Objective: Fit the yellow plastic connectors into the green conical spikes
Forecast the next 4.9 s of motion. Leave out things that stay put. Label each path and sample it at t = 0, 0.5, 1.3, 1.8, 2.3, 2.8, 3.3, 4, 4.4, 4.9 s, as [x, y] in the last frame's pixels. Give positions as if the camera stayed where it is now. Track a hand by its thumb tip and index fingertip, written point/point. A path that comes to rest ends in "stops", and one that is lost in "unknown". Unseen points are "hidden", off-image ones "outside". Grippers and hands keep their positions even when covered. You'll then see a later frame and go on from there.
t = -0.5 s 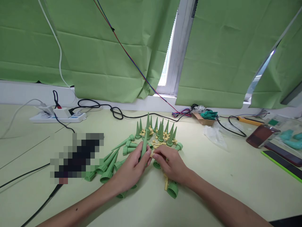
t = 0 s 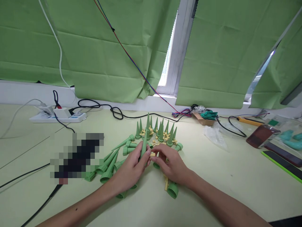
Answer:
right hand: [153, 157]/[150, 154] [154, 156]/[153, 161] [153, 157]/[151, 159] [154, 155]/[156, 163] [154, 157]/[153, 161] [153, 158]/[152, 159] [154, 157]/[155, 166] [153, 159]/[154, 163] [154, 157]/[157, 168] [153, 159]/[153, 160]

